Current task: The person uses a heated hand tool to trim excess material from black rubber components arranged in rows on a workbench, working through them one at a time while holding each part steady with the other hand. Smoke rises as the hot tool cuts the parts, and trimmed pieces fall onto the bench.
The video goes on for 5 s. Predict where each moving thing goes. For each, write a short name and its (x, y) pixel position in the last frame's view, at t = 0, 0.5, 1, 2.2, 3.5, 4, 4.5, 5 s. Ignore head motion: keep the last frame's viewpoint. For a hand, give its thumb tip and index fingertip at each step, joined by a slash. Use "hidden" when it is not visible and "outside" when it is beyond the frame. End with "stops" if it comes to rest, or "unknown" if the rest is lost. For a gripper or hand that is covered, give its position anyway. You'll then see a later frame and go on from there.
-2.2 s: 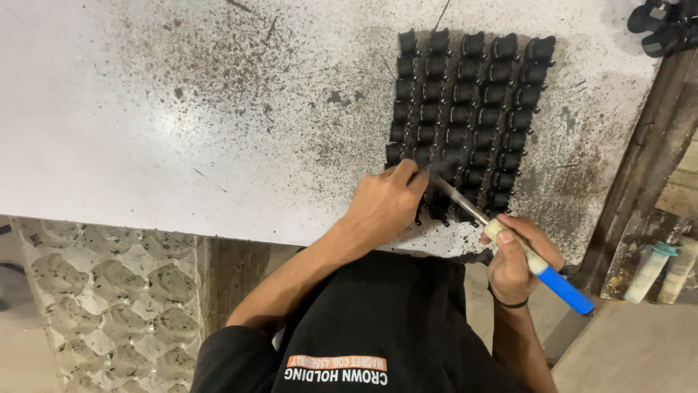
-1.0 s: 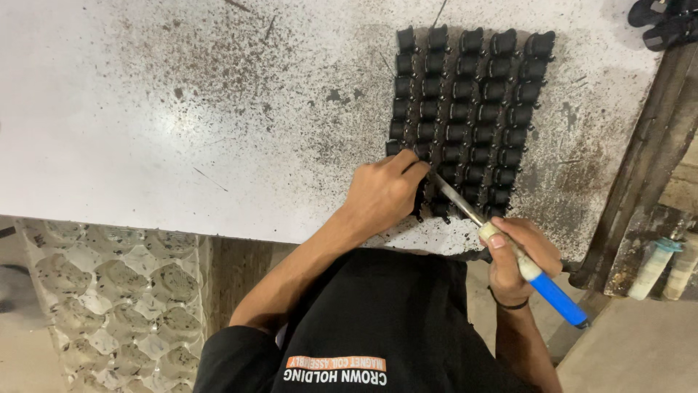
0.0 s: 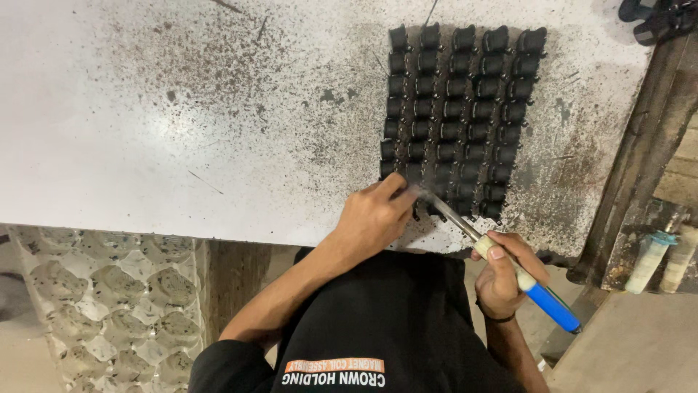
soldering iron with blue and cream handle: (502, 260) (504, 265) (519, 262) (493, 285) (530, 291) (530, 284) (526, 294) (530, 287)
left hand: (406, 207)/(415, 190) (402, 206)/(414, 188) (412, 197)/(412, 192) (394, 230)/(410, 211) (425, 229)/(440, 210) (424, 233)/(437, 216) (422, 230)/(437, 213) (422, 225)/(436, 211)
right hand: (495, 251)/(493, 234) (500, 255)/(504, 241) (517, 258)/(513, 241) (486, 276)/(488, 262) (517, 273)/(511, 265) (518, 265)/(510, 259) (509, 270)/(506, 263) (519, 270)/(517, 260)

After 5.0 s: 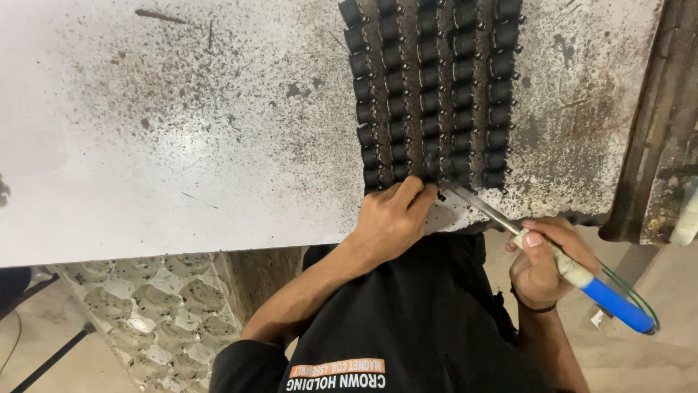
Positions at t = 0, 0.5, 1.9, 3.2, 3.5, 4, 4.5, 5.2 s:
soldering iron with blue and cream handle: (549, 254) (562, 251) (542, 240) (543, 216) (548, 206) (543, 218) (547, 213) (557, 196)
left hand: (420, 204)/(431, 187) (408, 212)/(412, 202) (419, 186)/(430, 169) (418, 165)/(430, 143) (419, 171)/(430, 147) (420, 163)/(431, 145) (420, 164)/(430, 151) (419, 143)/(440, 105)
right hand: (534, 238)/(532, 226) (553, 237)/(557, 226) (523, 220)/(524, 208) (529, 196)/(530, 186) (534, 188)/(527, 186) (526, 195)/(525, 190) (539, 196)/(544, 186) (545, 180)/(552, 170)

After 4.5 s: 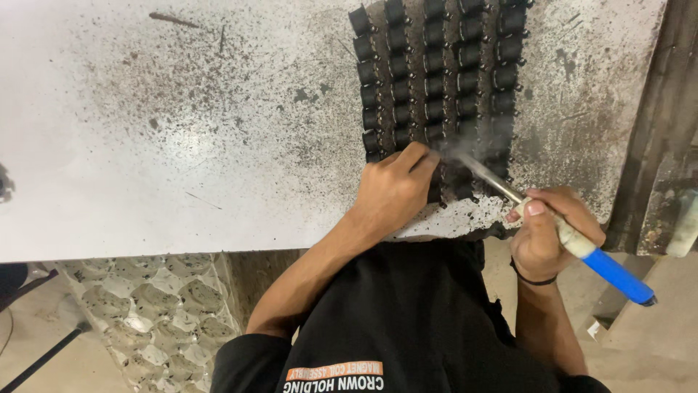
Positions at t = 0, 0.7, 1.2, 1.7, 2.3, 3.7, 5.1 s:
soldering iron with blue and cream handle: (549, 223) (558, 206) (556, 189) (556, 193) (558, 192) (547, 176) (550, 168)
left hand: (424, 171)/(434, 159) (425, 151)/(447, 114) (430, 150)/(436, 135) (425, 148)/(439, 133) (425, 149)/(438, 135) (422, 126)/(436, 105) (425, 122)/(434, 111)
right hand: (540, 206)/(546, 196) (546, 191)/(554, 181) (540, 173)/(535, 169) (546, 175)/(540, 165) (551, 175)/(543, 169) (533, 156)/(533, 150) (542, 152)/(538, 144)

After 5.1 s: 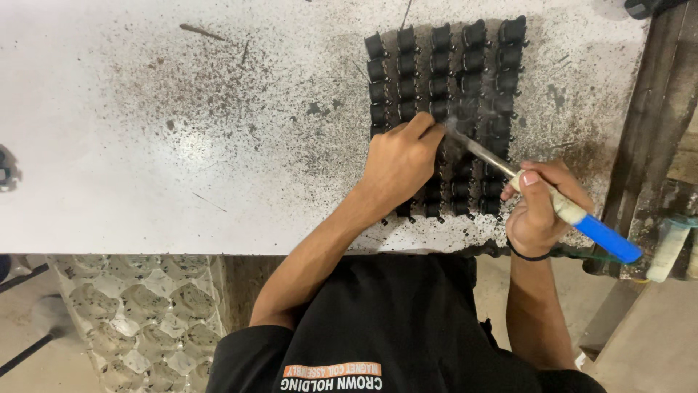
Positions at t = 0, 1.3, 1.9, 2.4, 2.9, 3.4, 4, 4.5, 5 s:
soldering iron with blue and cream handle: (542, 192) (545, 168) (545, 170) (549, 167) (545, 171) (557, 149) (550, 144) stops
left hand: (429, 142)/(438, 133) (434, 120)/(443, 106) (433, 121)/(441, 112) (429, 115)/(438, 107) (431, 117)/(440, 104) (445, 62)/(469, 29) (433, 93)/(452, 77) (436, 92)/(446, 82) (438, 88)/(441, 84)
right hand: (535, 176)/(531, 169) (537, 150)/(532, 141) (538, 151)/(533, 142) (546, 149)/(539, 140) (533, 152)/(530, 142) (553, 132)/(550, 122) (543, 124)/(539, 115) stops

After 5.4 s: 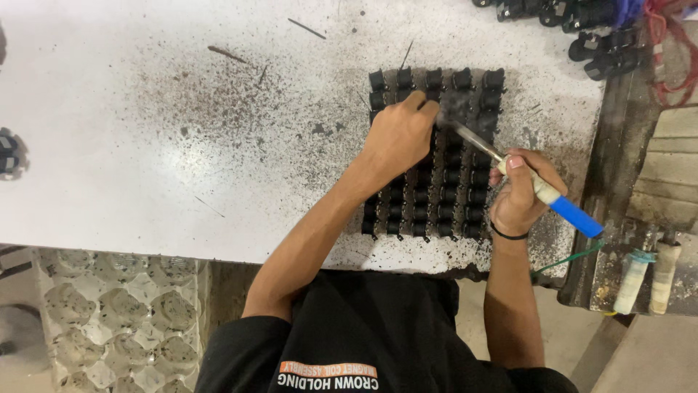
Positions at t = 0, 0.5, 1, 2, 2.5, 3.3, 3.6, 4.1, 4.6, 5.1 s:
soldering iron with blue and cream handle: (525, 177) (535, 164) (518, 155) (524, 154) (523, 152) (523, 138) (521, 132) (524, 131) (525, 131) (557, 129)
left hand: (425, 121)/(428, 116) (442, 81)/(467, 76) (424, 104)/(432, 96) (428, 103)/(432, 99) (429, 101)/(431, 98) (443, 43)/(466, 16) (425, 83)/(435, 77) (429, 79)/(430, 80) (429, 78)/(435, 78) (453, 59)/(462, 56)
right hand: (519, 160)/(515, 153) (528, 141)/(524, 139) (510, 141)/(509, 131) (517, 137)/(513, 129) (513, 134)/(510, 128) (511, 121)/(511, 112) (510, 115)/(510, 107) (514, 113)/(512, 106) (515, 113)/(514, 106) (550, 115)/(562, 104)

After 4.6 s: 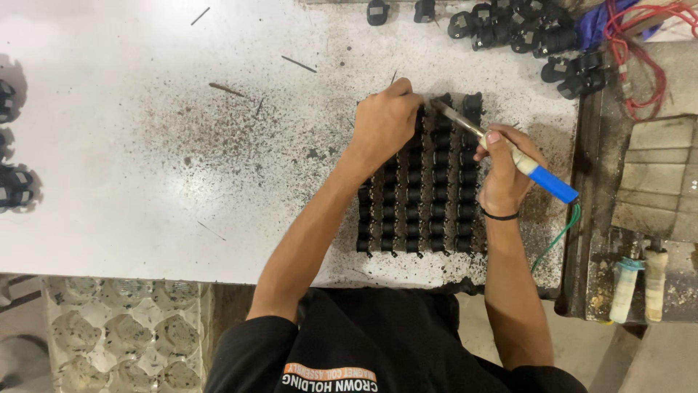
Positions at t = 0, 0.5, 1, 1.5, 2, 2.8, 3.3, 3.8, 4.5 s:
soldering iron with blue and cream handle: (505, 151) (535, 148) (533, 153) (534, 153) (531, 153) (547, 163) (530, 177) (533, 172) (534, 172)
left hand: (413, 105)/(418, 104) (431, 89)/(439, 87) (435, 111)/(444, 106) (435, 108)/(444, 106) (440, 105)/(442, 107) (444, 102)/(441, 102) (436, 130)/(443, 124) stops
right hand: (495, 135)/(493, 128) (526, 135)/(537, 125) (522, 140)/(526, 135) (522, 137)/(525, 133) (521, 137)/(524, 133) (539, 147)/(542, 144) (517, 162)/(522, 159) (526, 155)/(526, 153) (527, 156)/(529, 153)

